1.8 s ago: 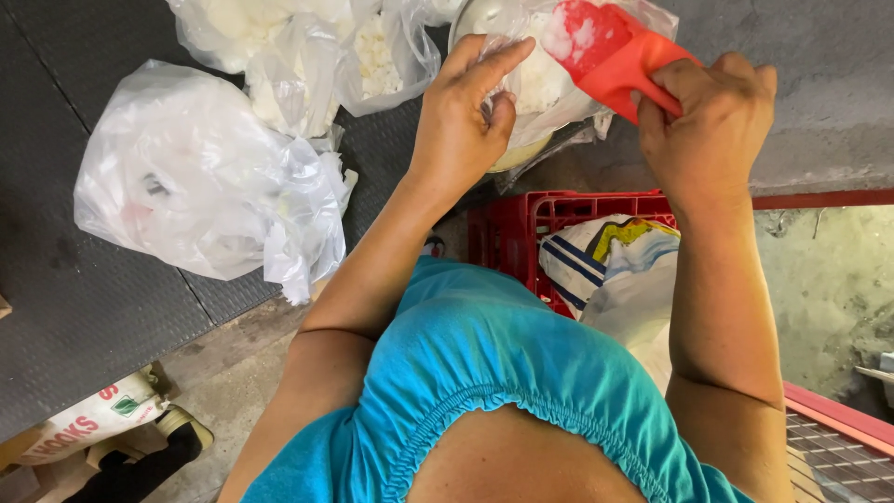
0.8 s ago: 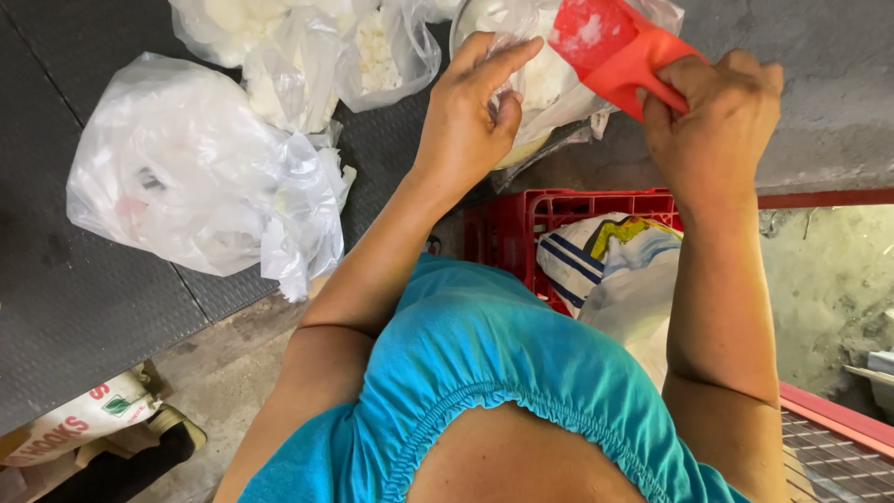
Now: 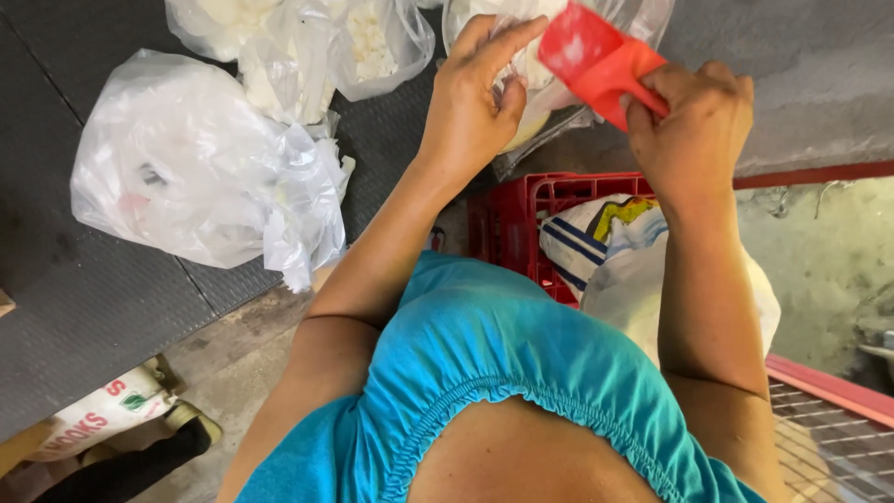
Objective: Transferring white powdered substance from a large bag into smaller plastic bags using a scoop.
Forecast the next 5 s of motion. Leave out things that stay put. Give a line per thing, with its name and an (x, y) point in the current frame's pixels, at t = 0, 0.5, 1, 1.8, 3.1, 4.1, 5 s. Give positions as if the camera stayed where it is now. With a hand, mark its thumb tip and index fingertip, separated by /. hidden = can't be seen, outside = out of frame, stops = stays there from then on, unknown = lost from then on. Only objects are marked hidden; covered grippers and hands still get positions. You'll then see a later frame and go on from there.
red plastic scoop: (603, 66) (690, 184) (771, 305) (640, 229) (637, 238) (739, 338) (665, 112)
left hand: (514, 82)/(540, 22) (608, 149)/(610, 91) (696, 269)/(743, 236) (632, 231)/(692, 218) (646, 238)/(709, 224) (673, 241)/(719, 235) (528, 100)/(558, 52)
right hand: (644, 108)/(649, 94) (702, 218)/(709, 224) (775, 334)/(781, 345) (654, 250)/(652, 240) (639, 246)/(651, 239) (748, 393)/(756, 399) (711, 165)/(727, 165)

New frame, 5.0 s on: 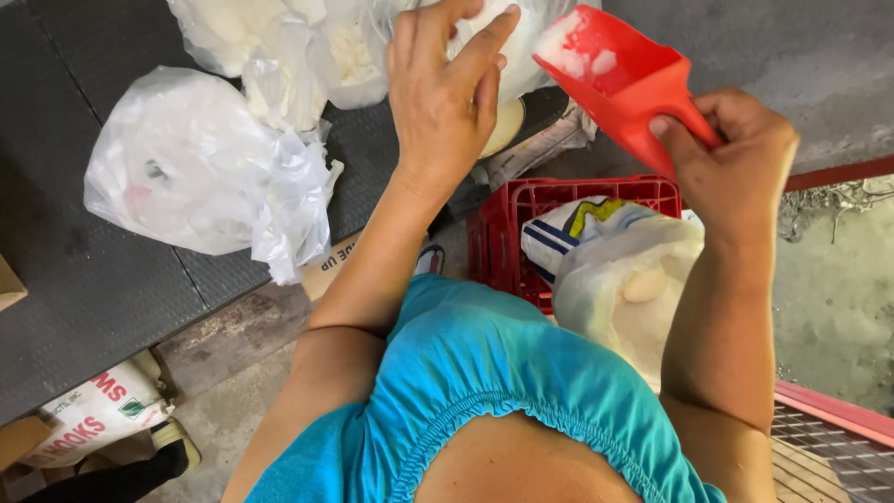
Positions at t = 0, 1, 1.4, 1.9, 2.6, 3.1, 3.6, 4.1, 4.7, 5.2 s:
red plastic scoop: (623, 84) (588, 25) (580, 25) (583, 14) (563, 14) (564, 46) (680, 182) (726, 309) (609, 221) (620, 229)
left hand: (495, 64)/(512, 17) (464, 63)/(476, 3) (466, 61)/(480, 1) (468, 59)/outside (469, 60)/outside (481, 71)/(482, 7) (569, 138)/(542, 66) (626, 227)/(649, 178) (578, 228)/(659, 191) (584, 230)/(654, 193)
right hand: (667, 127)/(680, 126) (630, 68)/(618, 48) (625, 66)/(619, 41) (628, 65)/(622, 42) (614, 66)/(597, 42) (608, 91)/(601, 78) (697, 187)/(706, 196) (749, 357)/(759, 364) (624, 238)/(624, 235) (634, 245)/(634, 231)

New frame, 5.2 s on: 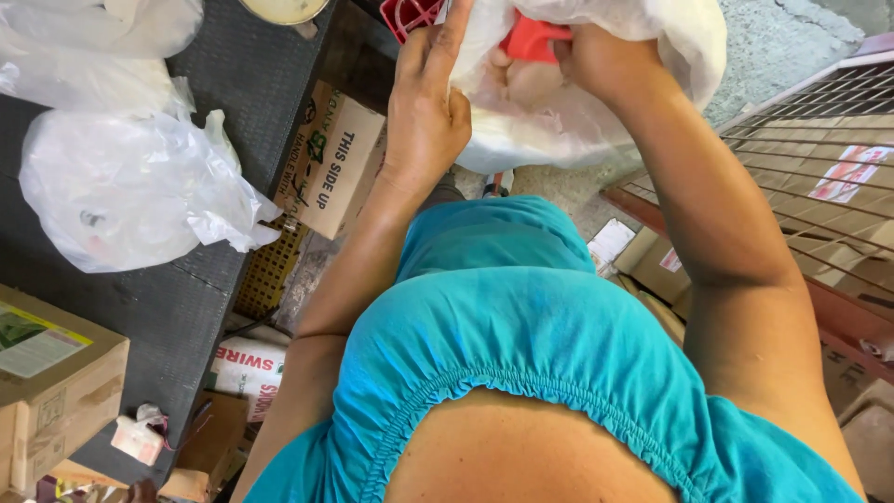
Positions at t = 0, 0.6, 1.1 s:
red plastic scoop: (536, 38) (540, 7) (502, 15)
left hand: (443, 92)/(458, 5) (448, 71)/outside (445, 62)/outside
right hand: (561, 48)/(556, 28) (575, 8)/(573, 10) (513, 20)/(514, 8)

